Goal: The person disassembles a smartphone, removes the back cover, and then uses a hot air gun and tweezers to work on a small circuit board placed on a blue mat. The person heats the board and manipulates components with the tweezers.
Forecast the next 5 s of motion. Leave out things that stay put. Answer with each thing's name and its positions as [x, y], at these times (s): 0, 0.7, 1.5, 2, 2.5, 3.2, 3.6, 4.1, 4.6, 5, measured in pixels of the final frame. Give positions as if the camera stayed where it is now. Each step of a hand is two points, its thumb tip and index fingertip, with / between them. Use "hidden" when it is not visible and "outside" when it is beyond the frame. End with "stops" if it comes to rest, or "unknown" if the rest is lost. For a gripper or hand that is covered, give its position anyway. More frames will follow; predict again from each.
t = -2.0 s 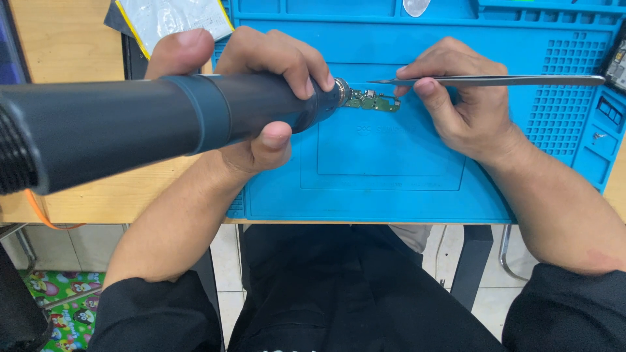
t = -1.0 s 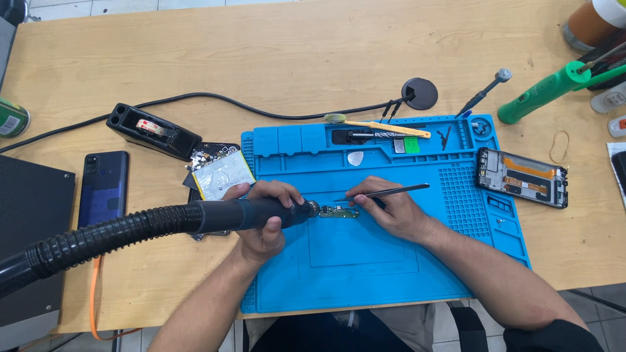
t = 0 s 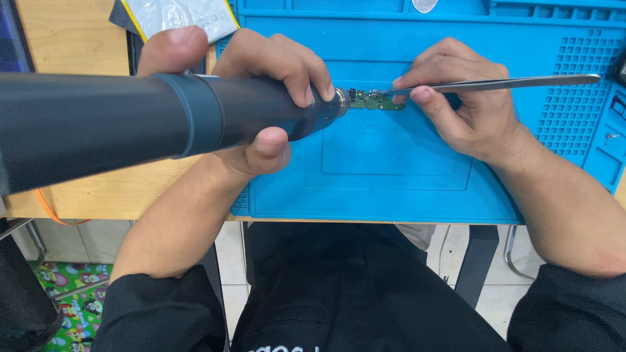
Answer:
dark hot air gun: [191, 115] [214, 121] [217, 122] [195, 125] [194, 115] [199, 115] [182, 94] [198, 93] [202, 98] [208, 93]
long metal tweezers: [486, 85] [474, 97] [453, 99] [462, 106] [469, 109] [469, 107] [456, 118] stops
left hand: [278, 138]/[300, 92] [296, 141]/[313, 96] [283, 137]/[234, 69] [278, 144]/[298, 98] [284, 136]/[300, 94] [284, 133]/[301, 93] [269, 124]/[295, 80] [280, 118]/[301, 80] [280, 125]/[304, 86] [285, 120]/[308, 86]
right hand: [411, 90]/[396, 87] [403, 97]/[393, 88] [395, 104]/[382, 93] [392, 104]/[393, 89] [399, 99]/[401, 97] [399, 102]/[400, 99] [392, 111]/[393, 107] stops

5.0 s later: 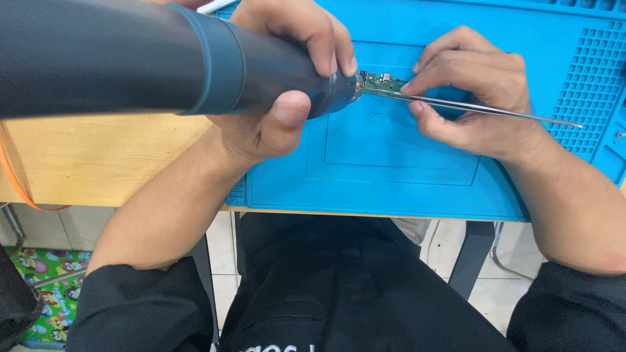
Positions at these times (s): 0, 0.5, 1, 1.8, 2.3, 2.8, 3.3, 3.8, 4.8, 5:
dark hot air gun: [215, 66] [216, 67] [218, 75] [225, 80] [237, 89] [226, 91] [233, 91] [233, 93] [234, 98] [232, 103]
long metal tweezers: [472, 109] [472, 107] [470, 110] [480, 101] [483, 102] [501, 87] [492, 93] stops
left hand: [304, 101]/[325, 65] [305, 103]/[323, 62] [308, 105]/[323, 61] [312, 110]/[325, 67] [317, 118]/[330, 71] [308, 119]/[320, 68] [311, 124]/[255, 10] [310, 126]/[227, 2] [311, 124]/[227, 2] [315, 128]/[311, 54]
right hand: [406, 97]/[407, 94] [407, 96]/[408, 95] [406, 97]/[407, 94] [412, 89]/[414, 86] [415, 89]/[416, 87] [428, 78]/[429, 76] [420, 86]/[421, 81] stops

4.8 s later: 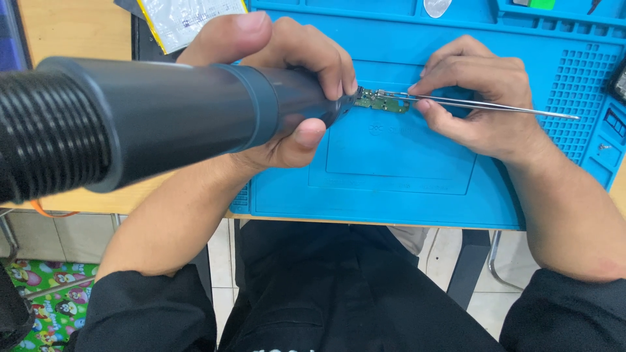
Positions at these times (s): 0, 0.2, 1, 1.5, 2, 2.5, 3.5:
dark hot air gun: [252, 108] [246, 113] [202, 123] [208, 117] [240, 123] [240, 121] [246, 124]
long metal tweezers: [479, 106] [481, 106] [486, 111] [466, 122] [470, 120] [491, 100] [493, 100]
small green circuit board: [379, 102] [379, 102] [382, 102] [379, 114] [379, 114] [381, 110] [387, 103]
left hand: [317, 132]/[255, 29] [320, 135]/[318, 70] [291, 143]/[312, 88] [294, 141]/[317, 89] [314, 141]/[329, 96] [312, 142]/[327, 96] [312, 146]/[257, 60]
right hand: [412, 101]/[414, 94] [414, 100]/[417, 96] [418, 102]/[421, 101] [403, 113]/[403, 111] [408, 113]/[405, 106] [423, 97]/[420, 97] [434, 85]/[424, 87]

